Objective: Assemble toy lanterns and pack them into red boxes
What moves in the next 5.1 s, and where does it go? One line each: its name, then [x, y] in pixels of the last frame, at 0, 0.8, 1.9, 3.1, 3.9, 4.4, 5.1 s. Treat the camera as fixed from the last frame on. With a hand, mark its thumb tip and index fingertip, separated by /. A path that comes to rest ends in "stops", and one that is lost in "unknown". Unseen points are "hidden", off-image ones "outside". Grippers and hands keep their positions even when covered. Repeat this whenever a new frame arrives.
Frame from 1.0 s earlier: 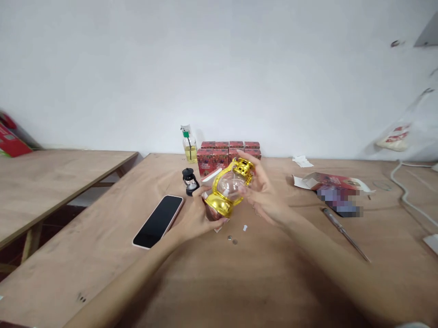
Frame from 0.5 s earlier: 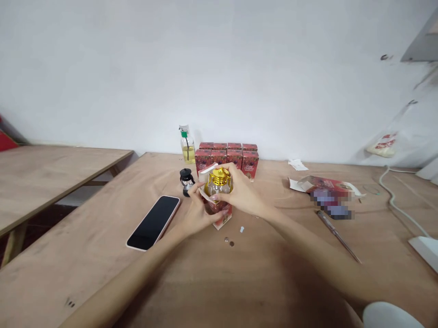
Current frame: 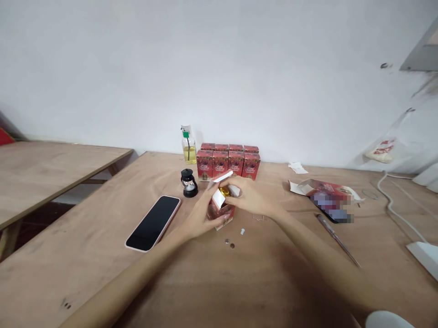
red lantern box: [222, 208] [221, 207] [265, 162] stops
black toy lantern: [189, 183] [189, 183] [189, 183] [229, 191] [248, 212] [247, 213] [244, 217]
silver button battery: [227, 241] [227, 241] [227, 241] hidden [241, 191] [243, 199] [251, 215]
left hand: [227, 214]/[220, 181] [221, 212]/[215, 192] [222, 225]/[221, 208] [239, 253]/[228, 237] [233, 190]/[235, 193] [239, 199]/[240, 195] [239, 212]/[245, 216]
right hand: [226, 196]/[219, 190] [221, 194]/[214, 192] [265, 162]/[267, 148] [223, 199]/[230, 182] [240, 224]/[252, 203] [238, 225]/[250, 204] [236, 232]/[247, 207]

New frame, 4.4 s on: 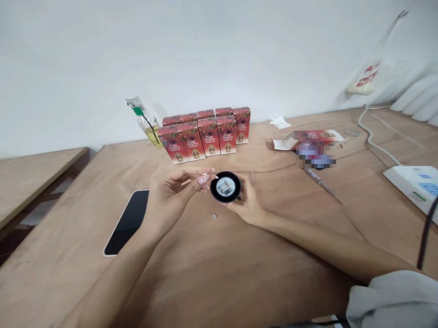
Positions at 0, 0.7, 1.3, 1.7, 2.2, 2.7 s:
silver button battery: [209, 177] [223, 193] hidden hidden hidden hidden
silver button battery: [214, 216] [214, 216] [214, 216] [214, 216] [210, 197] [206, 178]
left hand: [207, 177]/[209, 172] [211, 192]/[221, 194] [219, 214]/[214, 211] [219, 214]/[215, 217] [229, 215]/[223, 201] [205, 180]/[205, 183]
right hand: [220, 203]/[228, 177] [218, 211]/[225, 181] [224, 203]/[223, 180] [229, 198]/[226, 175] [230, 193]/[229, 171] [231, 193]/[229, 171]

